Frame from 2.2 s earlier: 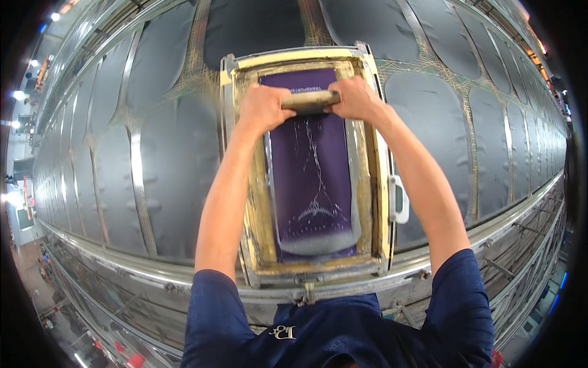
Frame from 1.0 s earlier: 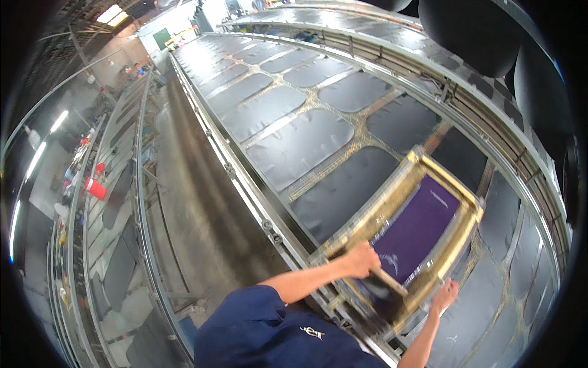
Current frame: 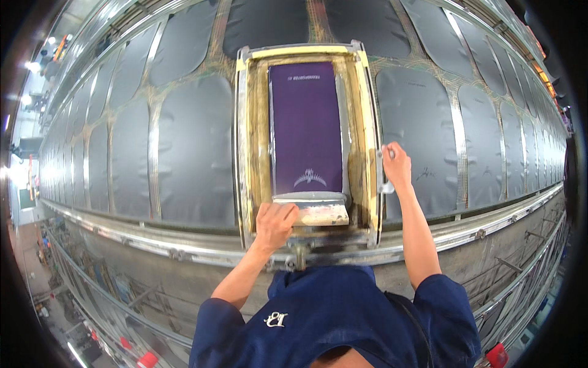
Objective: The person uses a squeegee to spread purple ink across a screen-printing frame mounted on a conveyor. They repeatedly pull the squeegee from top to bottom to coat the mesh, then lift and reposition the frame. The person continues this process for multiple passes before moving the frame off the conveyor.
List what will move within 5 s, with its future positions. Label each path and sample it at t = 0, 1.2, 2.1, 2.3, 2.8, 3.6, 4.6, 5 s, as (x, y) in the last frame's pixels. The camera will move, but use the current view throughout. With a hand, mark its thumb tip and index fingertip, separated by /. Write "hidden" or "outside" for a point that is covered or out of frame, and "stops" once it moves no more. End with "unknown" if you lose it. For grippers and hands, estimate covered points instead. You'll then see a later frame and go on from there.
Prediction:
wooden-handled squeegee: (312, 214) (317, 136) (311, 55) (312, 63) (322, 204) (281, 211) (194, 163) (193, 81)
screen-printing frame with purple mesh: (308, 140) (310, 143) (310, 143) (310, 143) (310, 143) (278, 131) (212, 149) (204, 146)
left hand: (288, 220)/(295, 210) (299, 142)/(295, 137) (297, 63)/(292, 57) (299, 70)/(293, 63) (300, 210)/(303, 201) (254, 217)/(258, 207) (177, 168)/(179, 163) (183, 92)/(182, 85)
right hand: (383, 148)/(387, 150) (338, 143)/(338, 132) (328, 63)/(331, 56) (329, 72)/(331, 65) (342, 207)/(340, 198) (360, 130)/(363, 136) (266, 147)/(273, 147) (199, 84)/(207, 69)

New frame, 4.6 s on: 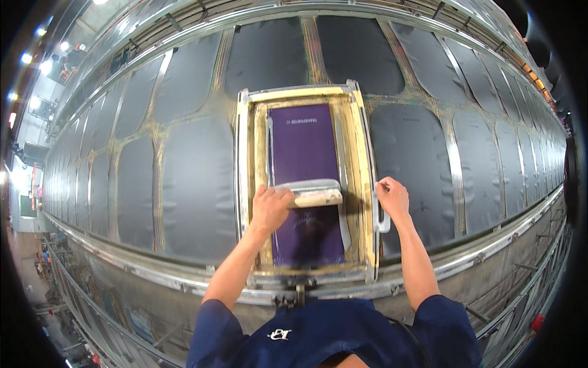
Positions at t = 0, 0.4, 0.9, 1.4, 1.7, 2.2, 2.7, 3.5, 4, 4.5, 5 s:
wooden-handled squeegee: (308, 197) (309, 107) (308, 116) (320, 242) (312, 147) (305, 92) (321, 222) (301, 250) (204, 260) (197, 215) (198, 116)
screen-printing frame with purple mesh: (306, 182) (307, 179) (307, 179) (307, 179) (307, 179) (307, 179) (307, 179) (299, 171) (210, 177) (214, 186) (205, 184)
left hand: (282, 202)/(289, 196) (290, 117)/(288, 109) (292, 125)/(289, 115) (295, 247)/(298, 243) (290, 152)/(291, 148) (291, 103)/(286, 95) (296, 225)/(297, 223) (274, 253)/(279, 247) (188, 262)/(189, 259) (182, 217)/(184, 215) (188, 127)/(186, 117)
right hand: (378, 181)/(382, 181) (326, 112)/(327, 97) (323, 125)/(329, 116) (339, 246)/(338, 237) (334, 153)/(333, 143) (320, 102)/(321, 92) (343, 228)/(339, 215) (382, 170)/(385, 174) (268, 183)/(272, 185) (266, 193)/(274, 194) (207, 122)/(212, 109)

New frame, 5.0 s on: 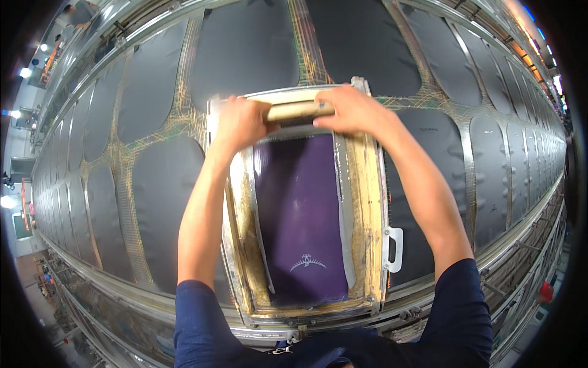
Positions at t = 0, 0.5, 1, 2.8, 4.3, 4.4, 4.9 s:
wooden-handled squeegee: (294, 112) (305, 167) (320, 265) (319, 293) (169, 162) (158, 152) (167, 154)
screen-printing frame with purple mesh: (300, 207) (300, 207) (300, 207) (306, 209) (186, 219) stops
left hand: (272, 128)/(267, 112) (286, 179)/(277, 173) (286, 270)/(290, 268) (289, 294)/(292, 293) (155, 171)/(155, 163) (153, 161)/(151, 150) (158, 168)/(154, 157)
right hand: (319, 125)/(319, 104) (328, 177)/(330, 165) (342, 267)/(339, 257) (393, 211)/(394, 213) (177, 179)/(182, 157) (167, 163)/(172, 140) (180, 163)/(186, 150)

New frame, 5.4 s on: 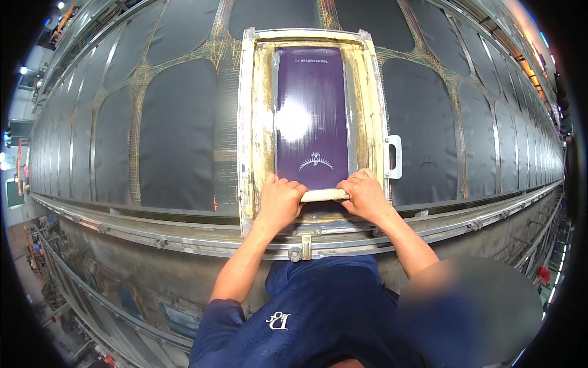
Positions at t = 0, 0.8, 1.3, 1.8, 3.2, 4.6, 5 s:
wooden-handled squeegee: (323, 196) (314, 35) (323, 170) (322, 200) (175, 165) (184, 188) (186, 61)
screen-printing frame with purple mesh: (313, 129) (313, 129) (313, 129) (313, 123) (191, 135) stops
left hand: (297, 195)/(301, 192) (300, 46)/(296, 35) (297, 171)/(300, 165) (295, 203)/(300, 196) (159, 167)/(162, 159) (167, 190)/(168, 183) (172, 72)/(172, 63)
right hand: (344, 197)/(342, 188) (327, 47)/(333, 38) (344, 173)/(342, 163) (392, 130)/(393, 134) (249, 140)/(257, 145) (199, 190)/(202, 182) (201, 67)/(207, 58)

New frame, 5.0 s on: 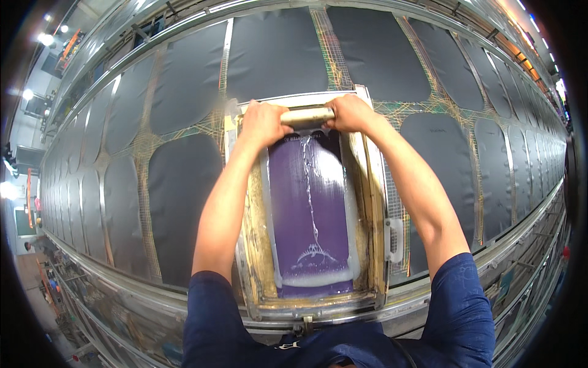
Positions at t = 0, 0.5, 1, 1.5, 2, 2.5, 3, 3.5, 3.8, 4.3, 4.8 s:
wooden-handled squeegee: (306, 117) (310, 135) (324, 280) (320, 286) (204, 287) (198, 276) (187, 144) (190, 166) (203, 271) (184, 150) (190, 149)
screen-printing frame with purple mesh: (308, 204) (308, 204) (308, 204) (315, 196) (204, 199) (209, 203) (201, 209) stops
left hand: (289, 130)/(285, 116) (295, 150)/(291, 136) (301, 285)/(306, 277) (292, 291)/(298, 285) (191, 291)/(191, 285) (183, 276)/(186, 271) (173, 153)/(172, 141) (180, 178)/(177, 170) (188, 268)/(189, 263) (174, 164)/(171, 154) (178, 161)/(174, 153)
right hand: (326, 128)/(331, 117) (331, 146)/(334, 134) (346, 272)/(350, 251) (400, 198)/(403, 202) (268, 211)/(275, 212) (266, 220)/(274, 222) (199, 155)/(206, 131) (205, 174)/(209, 164) (223, 270)/(218, 264) (201, 157)/(205, 147) (203, 157)/(206, 144)

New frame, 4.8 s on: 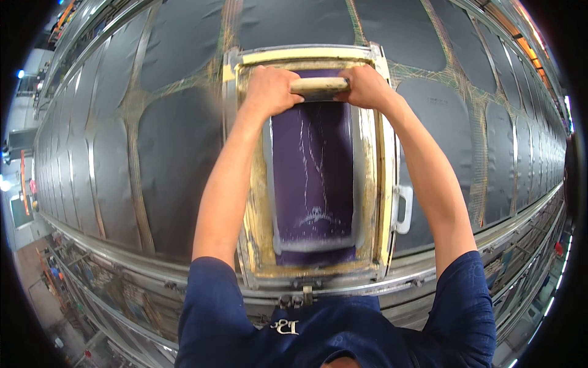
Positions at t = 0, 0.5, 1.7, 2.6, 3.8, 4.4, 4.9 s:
wooden-handled squeegee: (319, 87) (328, 243) (213, 267) (191, 90) (220, 220) (163, 216) (180, 186)
screen-printing frame with purple mesh: (312, 161) (312, 161) (204, 167) (202, 175) stops
left hand: (300, 100)/(293, 89) (307, 246)/(311, 238) (195, 270)/(196, 262) (183, 103)/(174, 94) (208, 207)/(222, 213) (169, 229)/(163, 227) (182, 205)/(175, 202)
right hand: (338, 99)/(340, 85) (356, 233)/(361, 215) (286, 175)/(291, 176) (348, 278)/(351, 275) (344, 265)/(344, 264) stops

